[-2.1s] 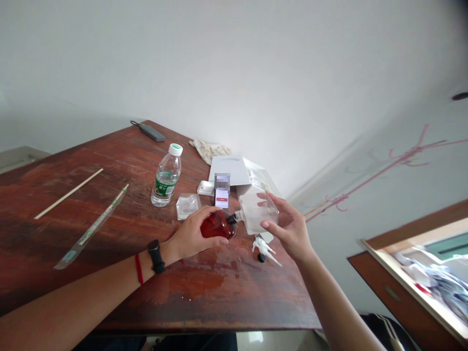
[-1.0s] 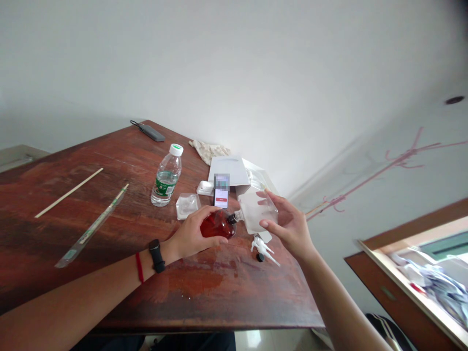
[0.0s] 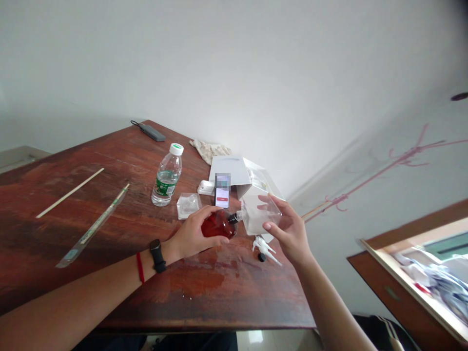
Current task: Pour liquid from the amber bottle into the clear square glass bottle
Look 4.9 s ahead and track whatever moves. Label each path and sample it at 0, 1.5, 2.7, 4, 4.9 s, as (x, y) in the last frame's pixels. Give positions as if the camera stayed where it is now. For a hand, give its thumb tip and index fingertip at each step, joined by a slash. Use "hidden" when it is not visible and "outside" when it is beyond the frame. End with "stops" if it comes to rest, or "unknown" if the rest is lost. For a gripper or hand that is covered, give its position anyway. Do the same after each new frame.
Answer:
clear square glass bottle: (260, 214) (250, 213) (246, 209) (243, 211) (248, 213)
right hand: (262, 224)/(267, 197) (259, 216)/(251, 208) (246, 216)/(251, 210) (245, 217)/(247, 209) (263, 216)/(249, 215)

